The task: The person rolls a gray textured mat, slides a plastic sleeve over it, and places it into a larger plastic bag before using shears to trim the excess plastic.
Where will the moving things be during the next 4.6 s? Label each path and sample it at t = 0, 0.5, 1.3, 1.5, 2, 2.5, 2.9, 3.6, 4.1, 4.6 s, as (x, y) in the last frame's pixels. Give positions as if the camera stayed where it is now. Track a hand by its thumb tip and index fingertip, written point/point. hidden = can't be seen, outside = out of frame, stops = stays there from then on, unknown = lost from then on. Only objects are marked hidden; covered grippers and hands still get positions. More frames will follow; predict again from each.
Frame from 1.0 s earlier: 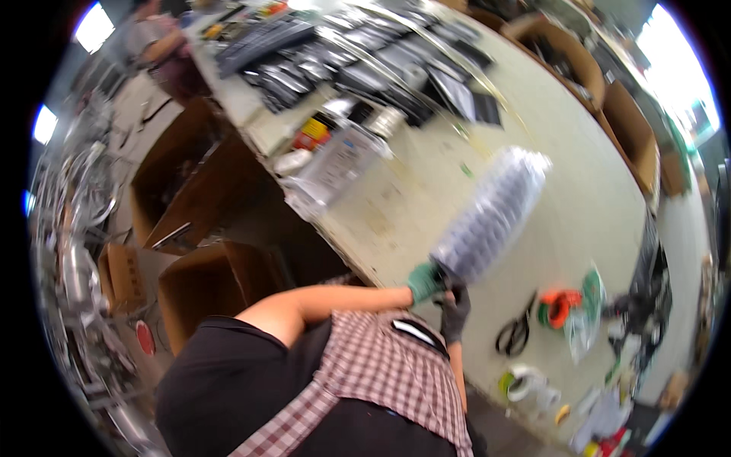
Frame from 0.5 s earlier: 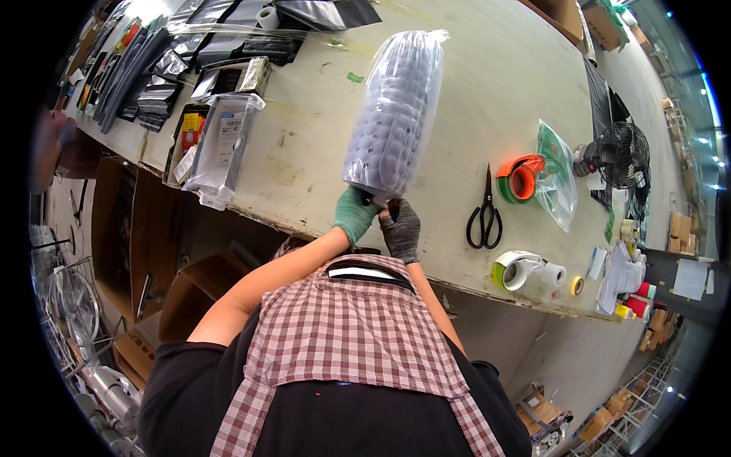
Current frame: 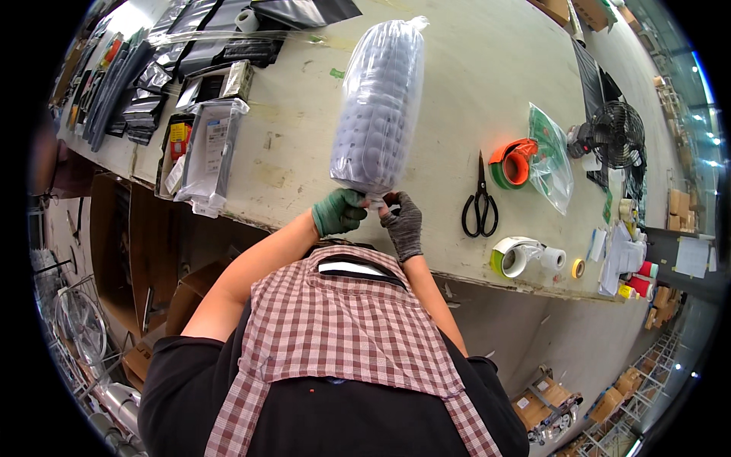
rolled gray mat in clear plastic bag: (378, 107) (388, 110) (382, 102) (379, 104) (381, 109) (382, 110) (379, 109) (398, 105) (393, 106) (389, 106)
black shears: (480, 200) (480, 200) (480, 200) (480, 200) (476, 201) (441, 254) (409, 249) (377, 214) (397, 230) (470, 216)
left hand: (365, 197)/(374, 193) (376, 202)/(384, 197) (382, 172)/(383, 173) (358, 163)/(367, 164) (374, 211)/(368, 215) (374, 213)/(369, 210) (364, 210)/(356, 205) (379, 220)/(372, 217) (382, 222)/(372, 215) (328, 120)/(323, 109)
right hand: (382, 202)/(385, 199) (378, 203)/(390, 209) (345, 231)/(354, 232) (399, 197)/(409, 196) (468, 219)/(489, 199) (456, 271)/(438, 253) (428, 261)/(407, 243) (383, 211)/(362, 214) (402, 227)/(381, 220) (464, 207)/(483, 200)

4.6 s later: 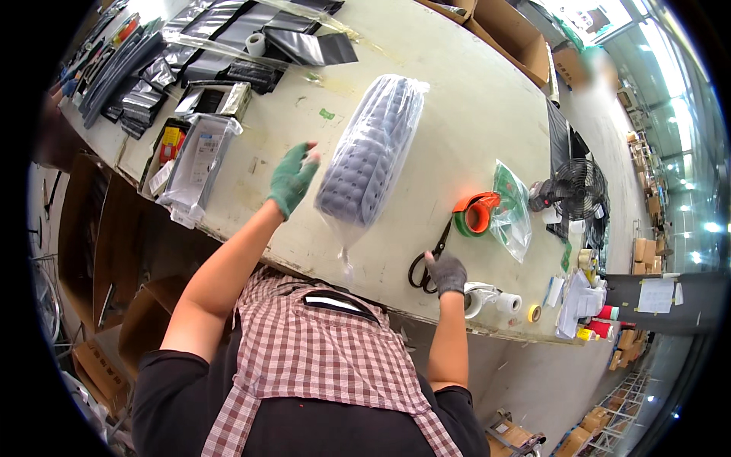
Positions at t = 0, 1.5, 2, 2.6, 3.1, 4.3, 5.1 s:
left hand: (314, 156)/(311, 144) (356, 198)/(335, 176) (247, 285)/(253, 295) (173, 220)/(174, 233) (154, 176)/(155, 193) (155, 204)/(154, 219) (151, 136)/(155, 127)
right hand: (427, 252)/(445, 247) (384, 181)/(389, 173) (382, 189)/(403, 171) (263, 213)/(266, 188) (272, 209)/(274, 190) stops

